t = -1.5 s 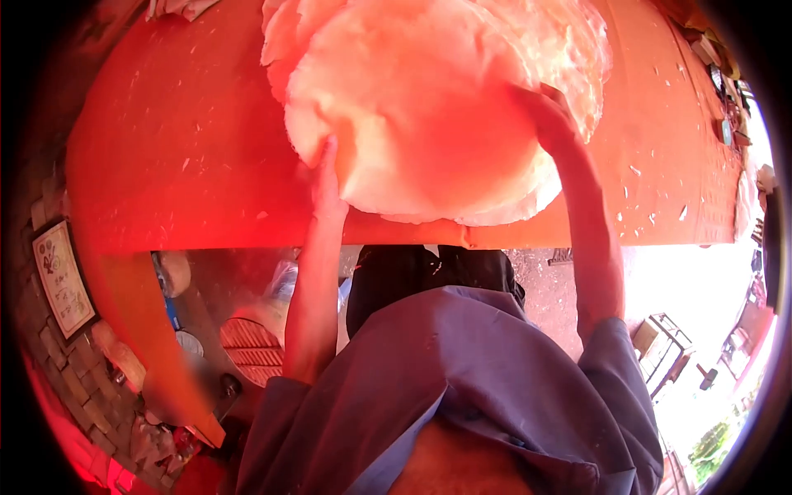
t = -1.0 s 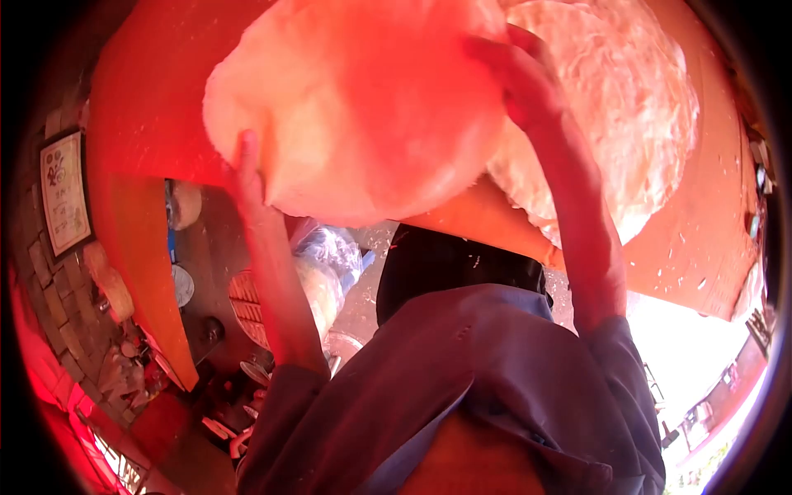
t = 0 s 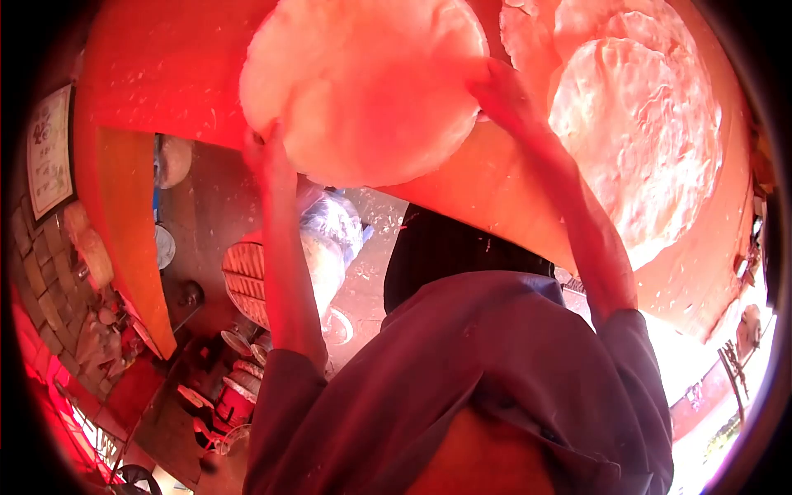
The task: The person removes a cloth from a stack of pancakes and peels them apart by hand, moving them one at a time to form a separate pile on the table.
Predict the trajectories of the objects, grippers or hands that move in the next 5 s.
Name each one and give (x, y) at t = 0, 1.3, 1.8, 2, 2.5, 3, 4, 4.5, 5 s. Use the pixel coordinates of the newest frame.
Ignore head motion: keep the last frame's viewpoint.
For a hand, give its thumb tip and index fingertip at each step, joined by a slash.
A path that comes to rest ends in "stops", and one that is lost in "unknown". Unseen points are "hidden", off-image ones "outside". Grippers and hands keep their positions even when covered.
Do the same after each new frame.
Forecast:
thin round pancake bundle: (365, 84) (358, 68) stops
thin round pancake bundle: hidden (674, 178) (682, 161) (672, 164) (675, 162) (666, 144) (679, 130) (681, 135) (670, 153)
left hand: (278, 119)/(268, 111) (591, 246)/(589, 239) (620, 218)/(620, 216) (628, 225)/(625, 214) (661, 230)/(661, 221) (605, 225)/(604, 217) (617, 137)/(609, 136) (647, 135)/(647, 138) (618, 180)/(610, 183)
right hand: (472, 83)/(473, 79) (693, 212)/(697, 205) (667, 219)/(667, 212) (668, 232)/(669, 215) (671, 220)/(671, 206) (682, 201)/(679, 192) (673, 182)/(672, 169) (665, 179)/(671, 166) (739, 175)/(742, 179)

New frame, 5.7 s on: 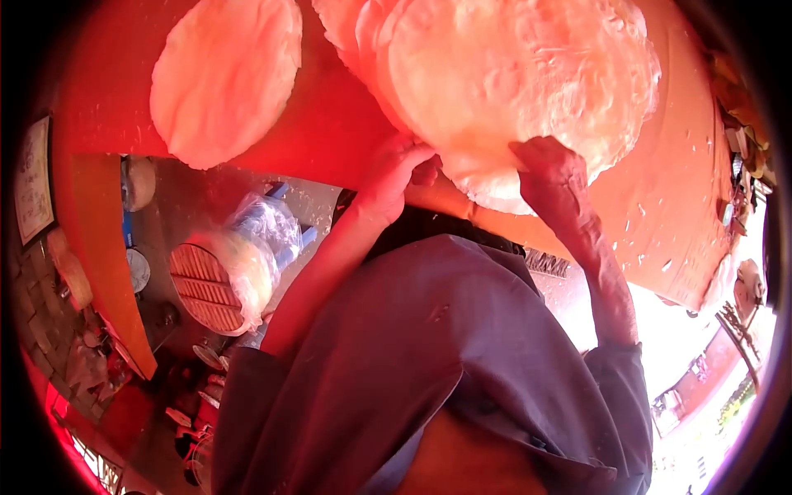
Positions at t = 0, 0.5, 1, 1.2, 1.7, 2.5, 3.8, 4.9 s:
thin round pancake bundle: (510, 68) (509, 68) (548, 64) (693, 151) (601, 61) hidden (424, 1) (588, 77)
left hand: (427, 144)/(431, 145) (432, 122)/(459, 113) (454, 135)/(455, 127) (461, 109)/(465, 109) (461, 90)/(468, 95) unknown
right hand: (529, 164)/(518, 152) (512, 158)/(507, 136) (579, 120)/(581, 110) unknown

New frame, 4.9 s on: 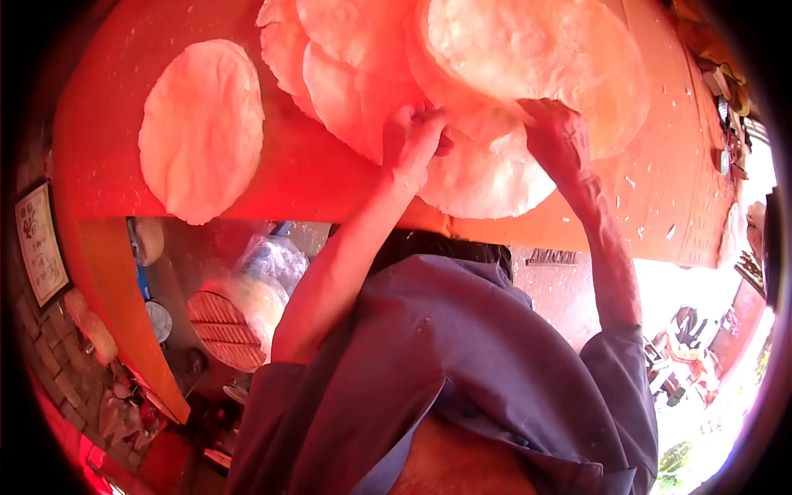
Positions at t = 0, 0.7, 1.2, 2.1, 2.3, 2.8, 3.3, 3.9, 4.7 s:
thin round pancake bundle: (532, 62) (512, 62) (484, 82) (395, 91) (380, 112) (391, 101) (232, 113) (190, 143) (200, 135)
left hand: (445, 109)/(442, 114) (453, 97)/(471, 95) (428, 162)/(434, 152) (232, 145)/(270, 108) (233, 171)/(262, 131) (316, 151)/(306, 145) (164, 165)/(161, 173) (164, 210)/(163, 209) (165, 208)/(167, 198)
right hand: (535, 120)/(524, 109) (531, 113)/(527, 100) (495, 165)/(488, 162) (615, 53)/(559, 13) (530, 43)/(506, 39) (511, 77)/(499, 72) outside (247, 76)/(261, 54) (214, 101)/(205, 65)

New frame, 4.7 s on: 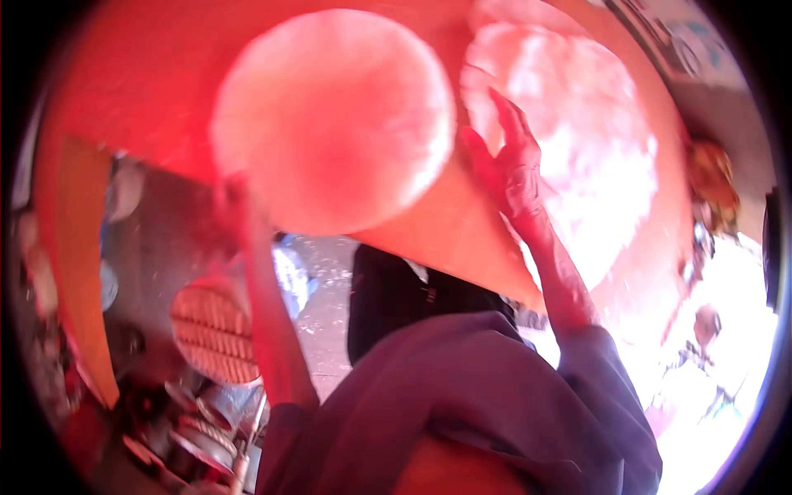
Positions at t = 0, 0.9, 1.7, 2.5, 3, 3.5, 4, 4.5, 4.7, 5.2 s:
thin round pancake bundle: hidden (599, 156) (597, 138) (612, 206) (602, 214) (650, 223) (593, 212) (579, 216) (600, 216) (622, 204)
left hand: (241, 182)/(244, 169) (504, 248)/(497, 230) (553, 239)/(544, 228) (561, 224)/(562, 206) (556, 250)/(556, 237) (520, 237)/(522, 221) (526, 240)/(526, 219) (524, 244)/(523, 228) (540, 236)/(553, 228) (530, 258)/(525, 251)
right hand: (472, 130)/(496, 94) (585, 207)/(595, 190) (585, 183)/(585, 175) (582, 258)/(580, 253) (574, 252)/(577, 246) (694, 199)/(693, 193) (563, 270)/(565, 269) (561, 292)/(565, 273) (589, 264)/(591, 249) (622, 241)/(618, 232)

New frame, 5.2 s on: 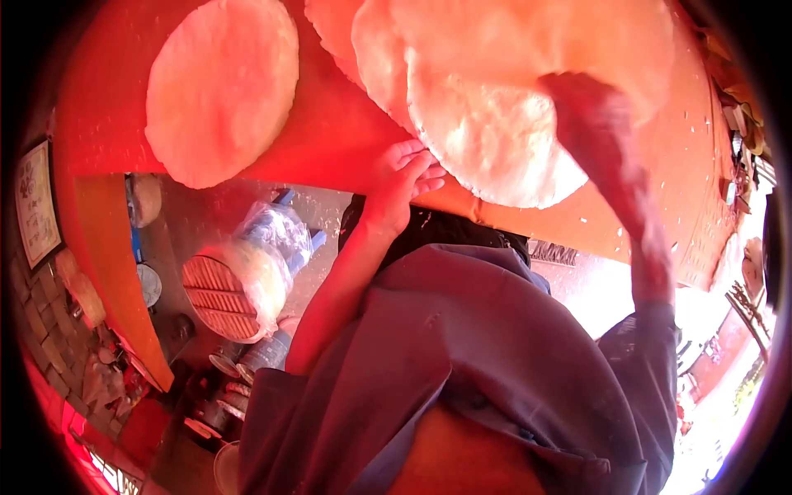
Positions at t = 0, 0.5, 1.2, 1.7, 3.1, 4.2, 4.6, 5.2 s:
thin round pancake bundle: (532, 37) (515, 91) (621, 83) (609, 87) (510, 64) (461, 105) (508, 94) (451, 75)
left hand: (424, 150)/(427, 146) (475, 169)/(490, 170) (454, 172)/(458, 166) (544, 148)/(519, 116) (379, 146)/(408, 130) (379, 144)/(401, 128) (297, 100)/(327, 81) (366, 114)/(360, 95)
right hand: (568, 98)/(553, 85) (556, 177)/(547, 166) (719, 99)/(718, 81) (663, 124)/(668, 109) (545, 164)/(534, 159) (502, 194)/(516, 154) (667, 70)/(645, 59) (565, 82)/(562, 70)

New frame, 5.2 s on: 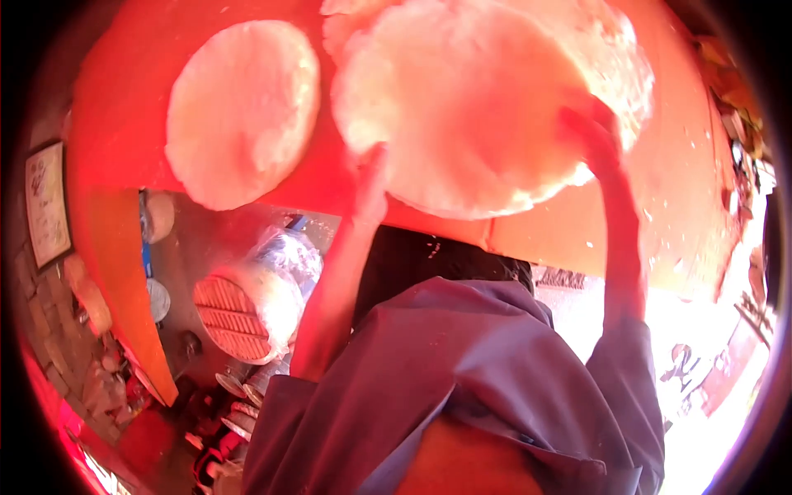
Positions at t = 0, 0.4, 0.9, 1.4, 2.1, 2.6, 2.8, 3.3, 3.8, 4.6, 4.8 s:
thin round pancake bundle: (464, 109) (332, 67) (238, 119) (235, 115) (244, 107) stops
thin round pancake bundle: hidden hidden hidden hidden (528, 46) (563, 26) (541, 48) (568, 31) (534, 69) (538, 84) (532, 91)
left hand: (385, 147)/(380, 128) (223, 118)/(214, 108) (188, 185)/(183, 183) (181, 172)/(183, 165) (180, 208)/(179, 204) (388, 184)/(398, 170) (469, 160)/(483, 153) (474, 110)/(481, 110) (502, 140)/(507, 130) (478, 141)/(486, 129) (457, 137)/(472, 130)
right hand: (569, 113)/(566, 100) outside (295, 68)/(310, 50) (292, 63)/(305, 29) (549, 141)/(545, 109) (600, 93)/(597, 99) (575, 132)/(577, 141) (650, 113)/(650, 113) (536, 144)/(559, 108) (580, 158)/(573, 146) (584, 174)/(580, 169)

